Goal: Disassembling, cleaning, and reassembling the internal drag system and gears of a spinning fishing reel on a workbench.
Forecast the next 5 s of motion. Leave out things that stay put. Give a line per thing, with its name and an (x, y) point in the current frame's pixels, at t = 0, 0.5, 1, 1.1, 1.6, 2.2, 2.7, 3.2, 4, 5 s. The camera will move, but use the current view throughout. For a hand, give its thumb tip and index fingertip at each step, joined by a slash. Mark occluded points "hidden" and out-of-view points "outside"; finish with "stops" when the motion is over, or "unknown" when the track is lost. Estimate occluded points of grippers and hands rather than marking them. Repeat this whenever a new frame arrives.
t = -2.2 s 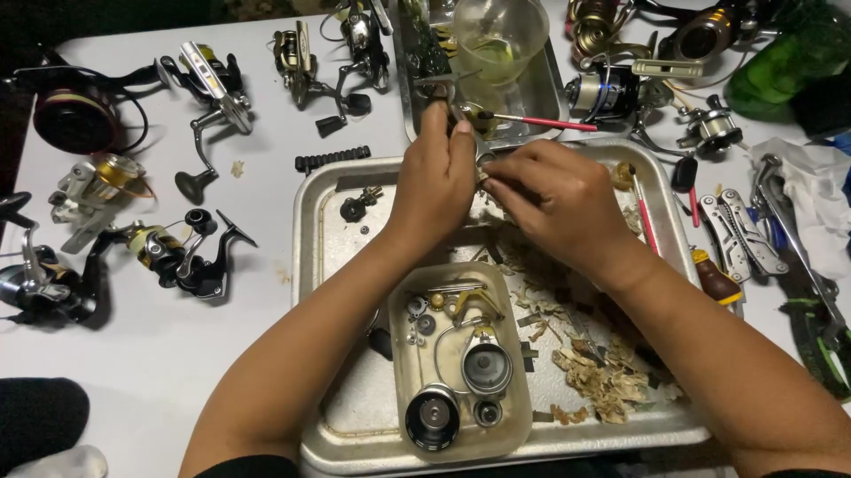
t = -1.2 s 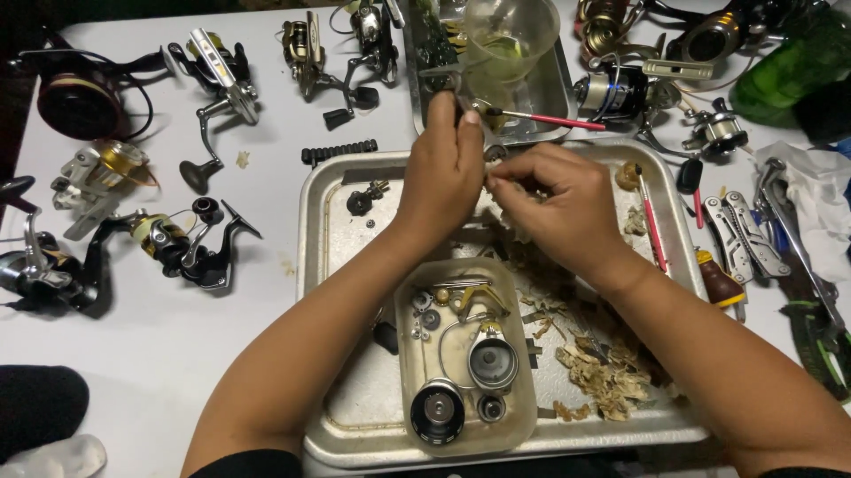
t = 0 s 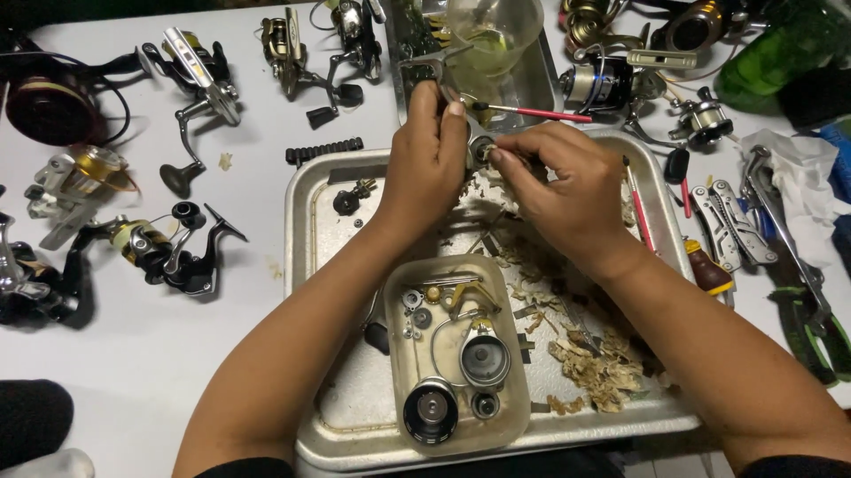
silver spinning reel body frame: (471, 134) (468, 132) (468, 134) (469, 133) (471, 137) (477, 145) (491, 151) (486, 134) (481, 129) (501, 166)
crumpled stained wiping tissue: (500, 189) (484, 174) (492, 162) (484, 164) (486, 193) (507, 191) (534, 186) (524, 181) (507, 172) hidden
left hand: (458, 106)/(454, 123) (451, 102)/(448, 118) (456, 107)/(457, 121) (455, 105)/(454, 122) (459, 113)/(465, 117) (466, 115)/(482, 122) (517, 187)/(501, 96) (486, 160)/(484, 94) (481, 156)/(477, 80) (489, 169)/(510, 94)
right hand: (493, 153)/(496, 145) (476, 170)/(484, 159) (478, 175)/(489, 162) (479, 176)/(480, 165) (492, 161)/(489, 158) (490, 159)/(491, 152) (516, 137)/(518, 119) (530, 124)/(524, 124) (496, 150)/(494, 134) (519, 161)/(500, 158)

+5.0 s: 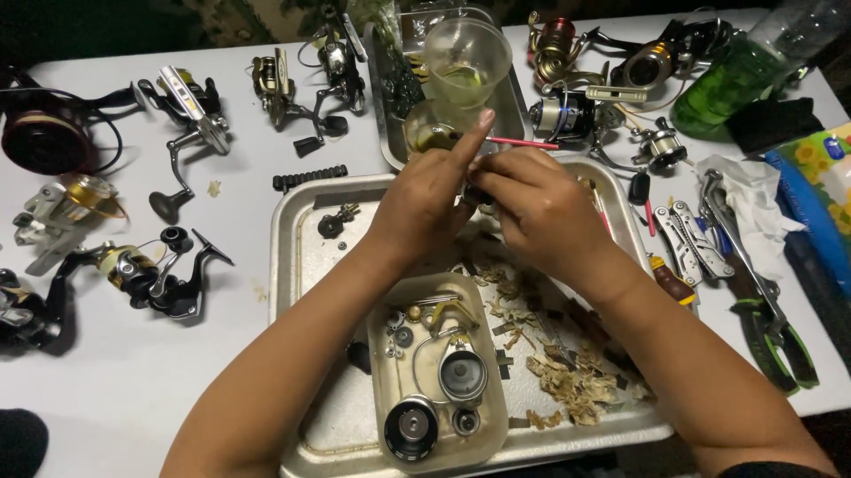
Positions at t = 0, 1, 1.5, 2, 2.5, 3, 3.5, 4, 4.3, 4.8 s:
silver spinning reel body frame: (473, 190) (476, 169) (480, 169) (470, 165) (463, 167) (462, 167) (467, 166) (471, 164) stops
crumpled stained wiping tissue: hidden (499, 211) (505, 205) (502, 184) (494, 203) (498, 215) (507, 223) (504, 208) (510, 212) (506, 205)
left hand: (465, 194)/(478, 126) (468, 189)/(476, 143) (470, 191)/(477, 140) (449, 174)/(459, 138) (451, 151)/(467, 145) (460, 159)/(463, 133) (464, 177)/(464, 138) (465, 178)/(463, 135) (462, 176)/(464, 134) (458, 175)/(460, 135)
right hand: (489, 185)/(471, 183) (501, 164)/(497, 142) (509, 166)/(502, 145) (508, 167)/(505, 148) (491, 170)/(483, 168) (494, 185)/(479, 173) (502, 175)/(483, 166) (496, 182)/(484, 165) (495, 186)/(483, 169) (495, 183)/(489, 164)

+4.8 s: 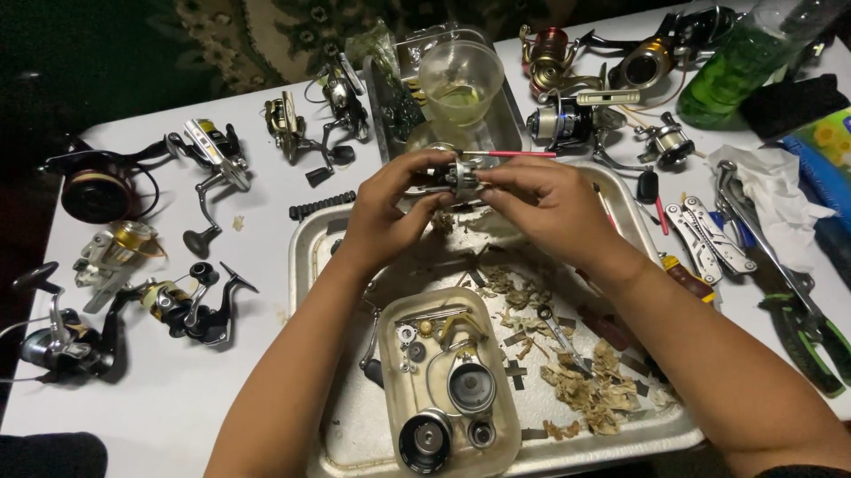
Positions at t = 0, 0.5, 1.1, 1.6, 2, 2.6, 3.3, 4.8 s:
silver spinning reel body frame: (460, 179) (463, 184) (458, 183) (458, 182) (454, 189) (438, 172) (435, 194) (454, 200)
crumpled stained wiping tissue: (497, 219) (497, 212) (487, 223) (484, 235) (479, 238) (503, 194) (507, 173) (483, 212)
left hand: (448, 195)/(446, 157) (451, 205)/(453, 172) (446, 198)/(442, 159) (447, 199)/(441, 162) (444, 201)/(442, 163) (420, 187)/(426, 151) (415, 182)/(443, 168) (443, 179)/(447, 172)
right hand: (485, 198)/(477, 181) (490, 185)/(488, 180) (479, 195)/(465, 180) (481, 198)/(469, 181) (470, 201)/(459, 186) (498, 177)/(496, 167) (494, 183)/(496, 172) (479, 204)/(475, 201)

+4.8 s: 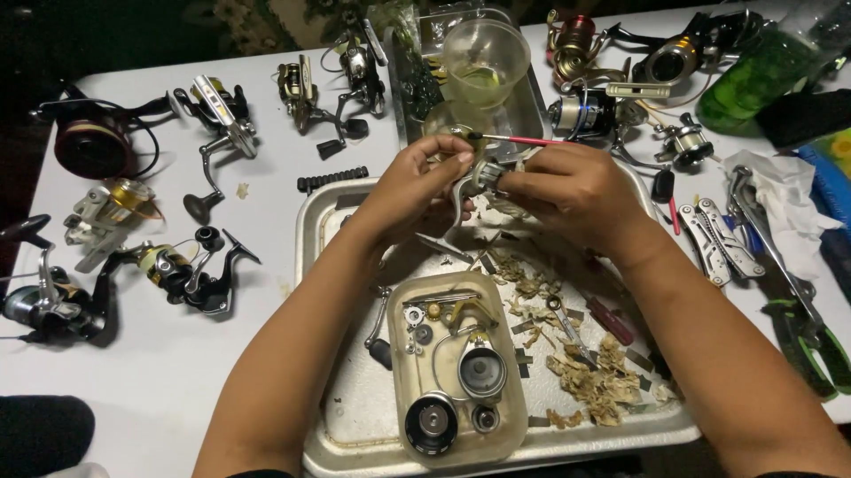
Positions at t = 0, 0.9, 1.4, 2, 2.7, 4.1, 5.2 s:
silver spinning reel body frame: (475, 183) (477, 154) (482, 154) (456, 216) (457, 223) (495, 167) (484, 163)
crumpled stained wiping tissue: (508, 197) (525, 169) (527, 183) (504, 171) (491, 211) (558, 153) (542, 191)
left hand: (467, 160)/(469, 153) (453, 153)/(484, 141) (461, 143)/(485, 134) (448, 195)/(477, 215) (446, 193)/(468, 218) (495, 143)/(503, 156) (469, 147)/(478, 155)
right hand: (505, 188)/(501, 184) (494, 184)/(495, 142) (530, 174)/(516, 137) (508, 198)/(504, 188) (502, 227)/(496, 206) (553, 157)/(555, 141) (539, 163)/(532, 160)

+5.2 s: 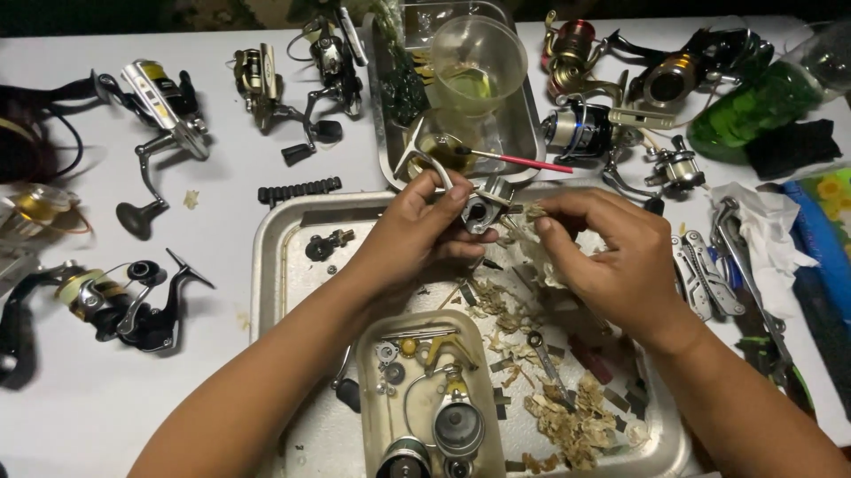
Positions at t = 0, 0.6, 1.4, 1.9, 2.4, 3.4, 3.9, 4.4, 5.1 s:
crumpled stained wiping tissue: (543, 246) (530, 233) (515, 218) (505, 218) (513, 237) (511, 232) (506, 240) stops
left hand: (464, 192)/(472, 193) (479, 210)/(472, 201) (481, 207)/(474, 200) (500, 227)/(481, 210) (501, 232)/(487, 217) (506, 242)/(492, 222) (499, 239)/(489, 219) (511, 246)/(501, 228) (504, 241)/(496, 218)
right hand: (541, 213)/(534, 209) (504, 216)/(498, 215) (513, 220)/(510, 206) (511, 218)/(506, 215) (514, 219)/(510, 212) (511, 213)/(512, 211) (507, 213)/(508, 211) (517, 204)/(514, 204) (513, 212)/(512, 213)

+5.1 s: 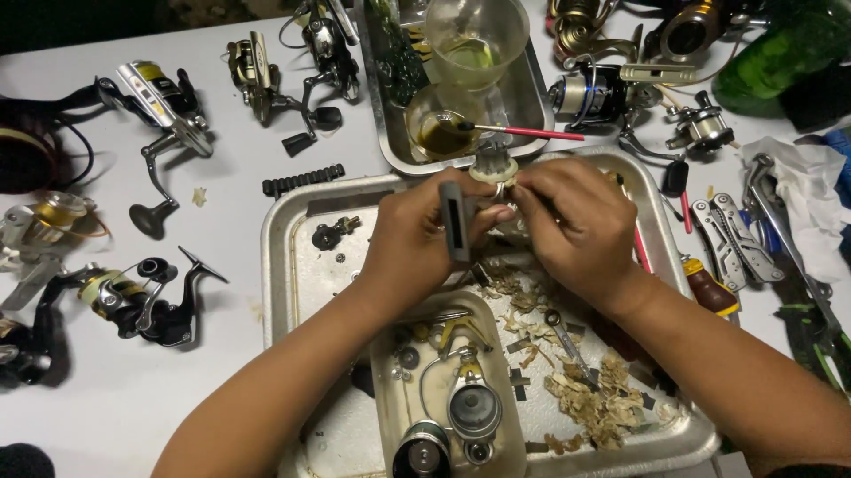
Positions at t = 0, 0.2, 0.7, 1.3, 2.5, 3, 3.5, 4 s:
silver spinning reel body frame: (487, 189) (483, 189) (484, 186) (494, 199) (496, 197) (494, 194) (470, 176) (489, 202)
crumpled stained wiping tissue: (512, 215) (510, 207) (511, 207) (565, 187) (556, 190) (530, 204) (517, 238) (524, 237)
left hand: (505, 213)/(495, 189) (496, 218)/(484, 198) (499, 210)/(487, 190) (485, 212)/(481, 206) (488, 204)/(479, 194) (489, 200)/(481, 190) (463, 172)/(454, 172) (470, 175)/(477, 150)
right hand: (515, 182)/(513, 183) (512, 185)/(509, 189) (514, 183)/(510, 192) (591, 155)/(591, 159) (555, 173)/(560, 162) (531, 200)/(532, 191) (515, 200)/(512, 189) (523, 186)/(511, 183)

